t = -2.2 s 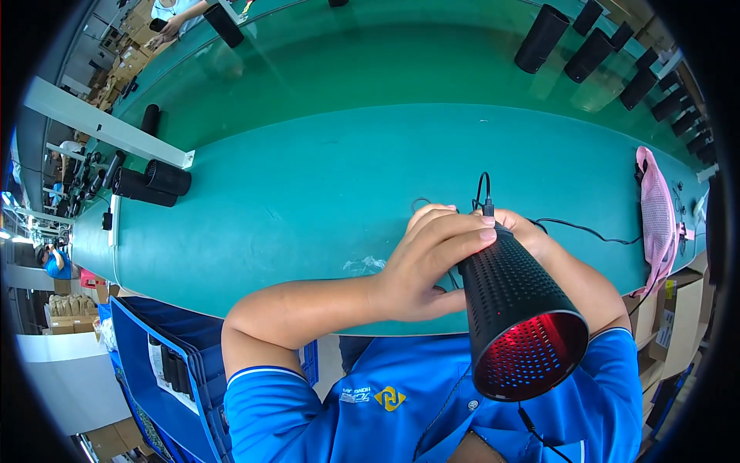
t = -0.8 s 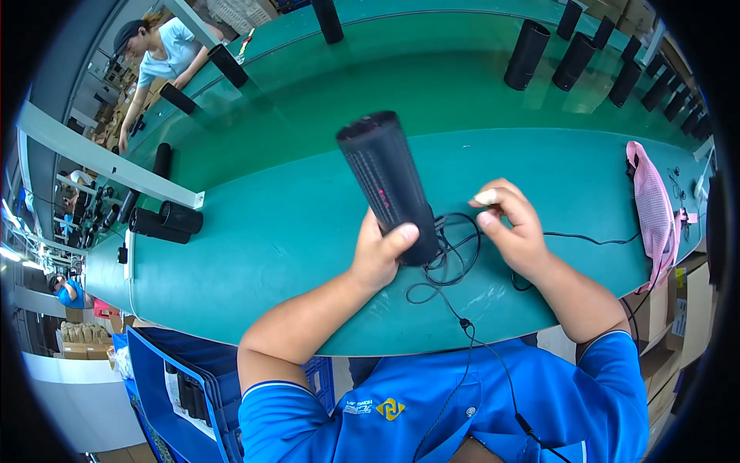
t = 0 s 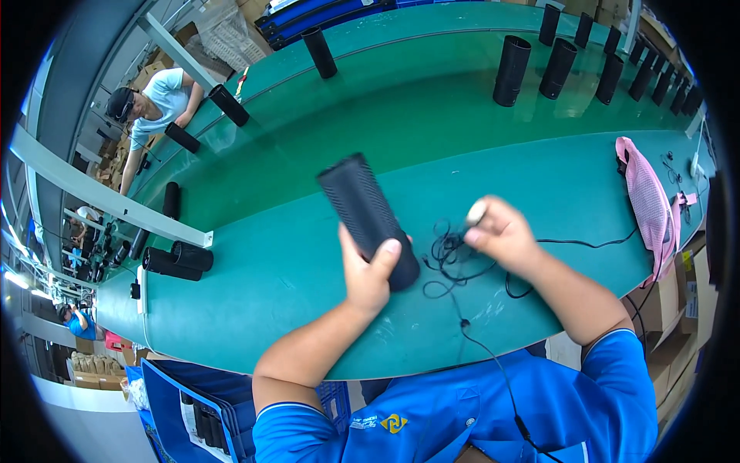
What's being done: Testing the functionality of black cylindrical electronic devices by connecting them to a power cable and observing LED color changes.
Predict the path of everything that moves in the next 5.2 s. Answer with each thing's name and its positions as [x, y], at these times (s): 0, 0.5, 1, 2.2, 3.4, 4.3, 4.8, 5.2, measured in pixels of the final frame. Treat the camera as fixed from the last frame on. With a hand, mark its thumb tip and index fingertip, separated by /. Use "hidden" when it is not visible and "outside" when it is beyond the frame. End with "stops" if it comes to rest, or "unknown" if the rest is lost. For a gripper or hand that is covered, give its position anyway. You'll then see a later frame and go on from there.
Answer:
black perforated cylindrical device: [369, 222] [388, 230] [356, 110] [453, 66] stops
black perforated cylindrical device: [319, 52] [319, 52] [319, 52] [327, 52] [390, 191] [369, 196] [391, 226] [382, 215]
thin black cable with plugs: [453, 255] [449, 265] [457, 217] [469, 227] [446, 247] [442, 259] [454, 267] [449, 263]
left hand: [393, 246]/[366, 212] [404, 252]/[379, 215] [354, 124]/[347, 118] [336, 61]/[325, 37] [383, 196]/[374, 160] [403, 219]/[381, 187] [430, 245]/[407, 197] [427, 245]/[389, 194]
right hand: [472, 228]/[469, 229] [430, 269]/[433, 267] [494, 146]/[482, 159] [480, 168]/[473, 181] [473, 173]/[466, 201] [447, 222]/[453, 243] [449, 231]/[461, 250] [444, 231]/[452, 245]

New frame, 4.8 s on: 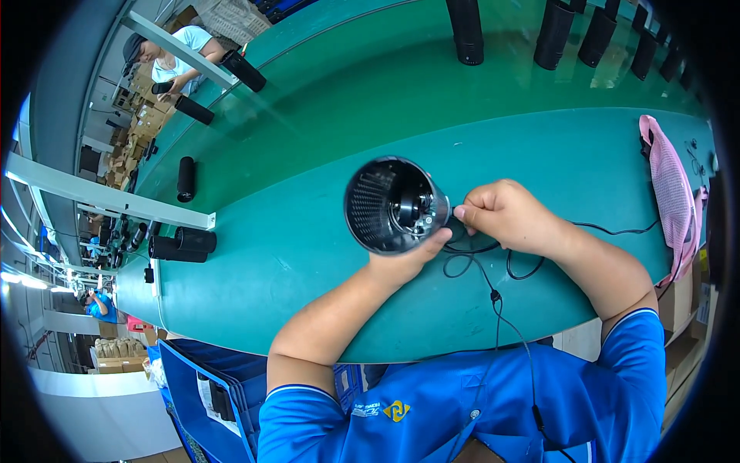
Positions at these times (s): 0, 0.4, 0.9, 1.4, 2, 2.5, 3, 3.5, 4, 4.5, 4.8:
black perforated cylindrical device: [399, 206] [388, 194] [374, 171] [378, 172] [379, 180] [378, 180] [397, 162] [409, 192] [487, 274] [464, 285] [471, 281]
thin black cable with plugs: [468, 251] [463, 247] [465, 235] [465, 245] [462, 251] [461, 252] [473, 233] [483, 279] [436, 211] [427, 214] [433, 207]
left hand: [442, 228]/[416, 175] [438, 229]/[394, 171] [382, 178]/[387, 161] [392, 187]/[394, 165] [399, 196]/[391, 175] [402, 199]/[392, 176] [395, 188]/[399, 152] [449, 254]/[411, 186] [403, 407]/[316, 344] [340, 416]/[268, 363] [370, 449]/[313, 425]
right hand: [464, 212]/[476, 233] [458, 211]/[467, 227] [465, 201]/[455, 178] [465, 219]/[453, 193] [454, 236]/[470, 235] [457, 238]/[470, 233] [478, 201]/[464, 173] [464, 246]/[446, 172] [466, 231]/[465, 183] [462, 237]/[463, 201] [465, 234]/[462, 197]

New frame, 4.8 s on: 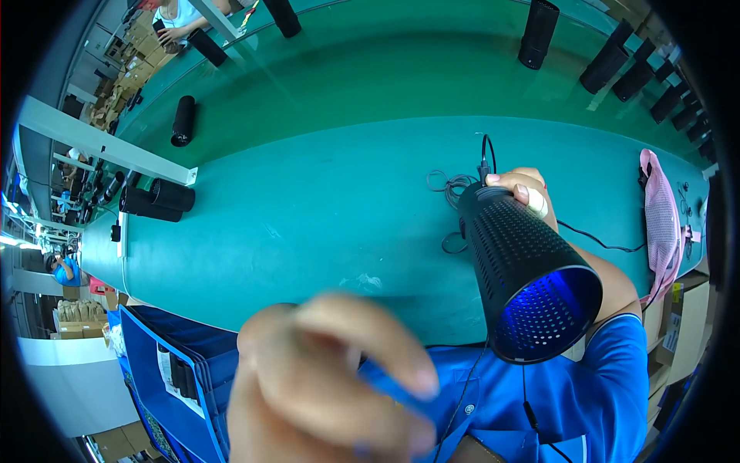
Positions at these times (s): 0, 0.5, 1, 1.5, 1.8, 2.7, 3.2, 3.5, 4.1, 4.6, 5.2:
black perforated cylindrical device: [524, 267] [526, 308] [521, 302] [527, 294] [501, 313] [528, 300] [533, 298] [537, 296] [535, 299] [536, 293] [404, 144]
thin black cable with plugs: [460, 191] [467, 185] [464, 185] [478, 154] [458, 180] [460, 183] [460, 183] [460, 183] [460, 183] [460, 183] [467, 220]
left hand: [448, 455]/[438, 448] [496, 293]/[533, 235] unknown
right hand: [480, 223]/[496, 185] [479, 242]/[495, 202] [474, 245]/[482, 199] [479, 224]/[499, 166] [489, 207]/[478, 201] [490, 227]/[473, 203] [483, 224]/[465, 205] [485, 222]/[466, 210] [483, 220]/[458, 218] [477, 212]/[461, 218] [490, 188]/[480, 184]

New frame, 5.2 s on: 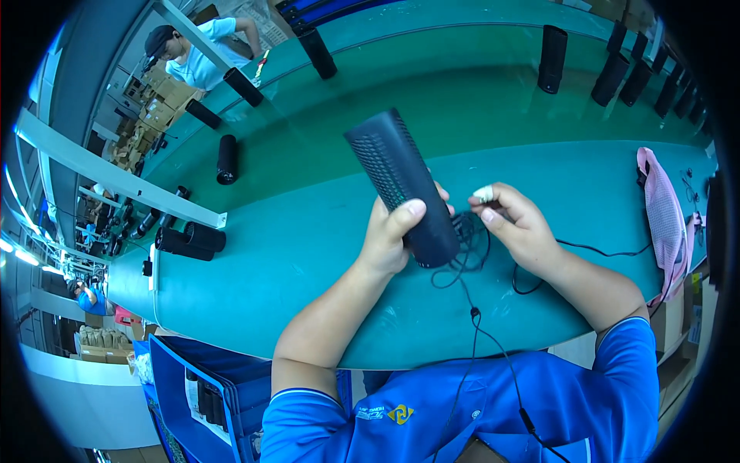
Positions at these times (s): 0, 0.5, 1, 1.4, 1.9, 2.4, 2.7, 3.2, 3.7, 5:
black perforated cylindrical device: [404, 189] [404, 206] [413, 199] [387, 171] [455, 50] [459, 56] stops
black perforated cylindrical device: [228, 160] [228, 160] [228, 160] [228, 160] [228, 160] [228, 160] [237, 151] [272, 98] [389, 164] [402, 188]
thin black cable with plugs: [469, 245] [479, 272] [468, 268] [496, 236] [488, 227] [493, 222] [497, 227] [495, 227] [487, 239] [480, 259]
left hand: [416, 197]/[427, 169] [404, 208]/[432, 179] [405, 213]/[422, 175] [354, 179]/[380, 156] [448, 66]/[427, 56] [386, 89]/[355, 79] [261, 151]/[234, 147] [266, 137]/[284, 129] [410, 208]/[410, 173] [446, 248]/[429, 192]
right hand: [485, 215]/[478, 213] [480, 238]/[473, 234] [465, 249]/[463, 251] [508, 158]/[501, 164] [511, 143]/[498, 140] [508, 144]/[497, 141] [511, 145]/[501, 141] [505, 151]/[505, 166] [487, 178]/[483, 207] [466, 228]/[471, 239]

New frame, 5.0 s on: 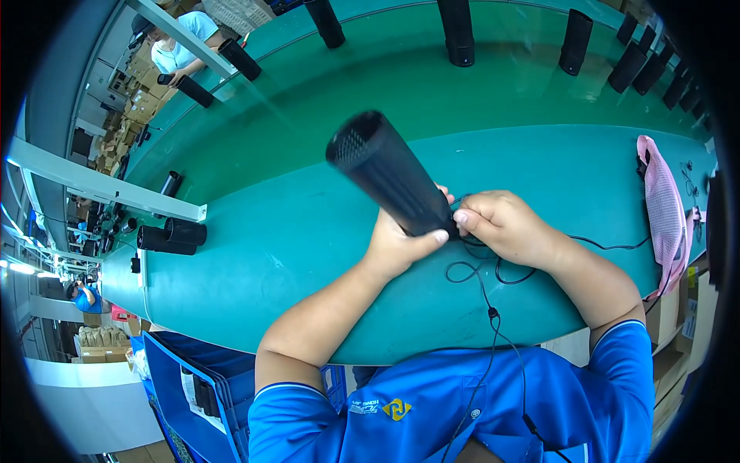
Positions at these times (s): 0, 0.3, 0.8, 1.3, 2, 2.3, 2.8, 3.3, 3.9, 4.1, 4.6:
black perforated cylindrical device: [393, 176] [382, 165] [392, 168] [392, 167] [400, 172] [400, 172] [406, 169] [405, 184] [473, 261] [477, 263] [470, 269]
thin black cable with plugs: [481, 251] [475, 230] [468, 246] [468, 249] [468, 255] [466, 255] [476, 239] [475, 215] [455, 159] stops
left hand: [443, 240]/[424, 177] [423, 212]/[411, 172] [433, 220]/[420, 173] [436, 225]/[426, 181] [434, 233]/[435, 193] [434, 232]/[435, 191] [409, 208]/[424, 169] [441, 222]/[408, 168] [457, 248]/[444, 213] [457, 249]/[449, 217] [458, 251]/[447, 221]
right hand: [465, 218]/[471, 230] [471, 203]/[454, 185] [464, 217]/[446, 182] [458, 225]/[464, 221] [453, 240]/[463, 237] [453, 239]/[462, 235] [470, 217]/[470, 218] [460, 228]/[458, 169] [455, 236]/[453, 194] [455, 237]/[452, 196] [452, 239]/[452, 202]

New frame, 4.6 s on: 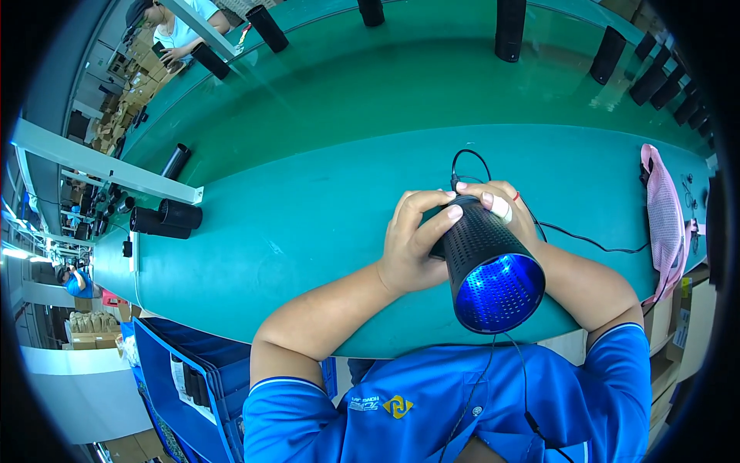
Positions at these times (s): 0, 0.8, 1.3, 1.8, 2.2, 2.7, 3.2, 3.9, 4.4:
black perforated cylindrical device: [488, 262] [486, 262] [480, 254] [481, 256] [478, 256] [482, 264] [484, 272] [505, 284] [486, 265]
thin black cable with plugs: [471, 154] [466, 157] [468, 157] [468, 158] [468, 158] [466, 158] [469, 157] [467, 166] [450, 148]
right hand: [462, 231]/[469, 193] [460, 233]/[463, 194] [462, 229]/[463, 187] [462, 227]/[463, 188] [461, 230]/[462, 188] [461, 232]/[460, 190] [462, 235]/[463, 194] [469, 240]/[476, 194] [467, 245]/[479, 174]

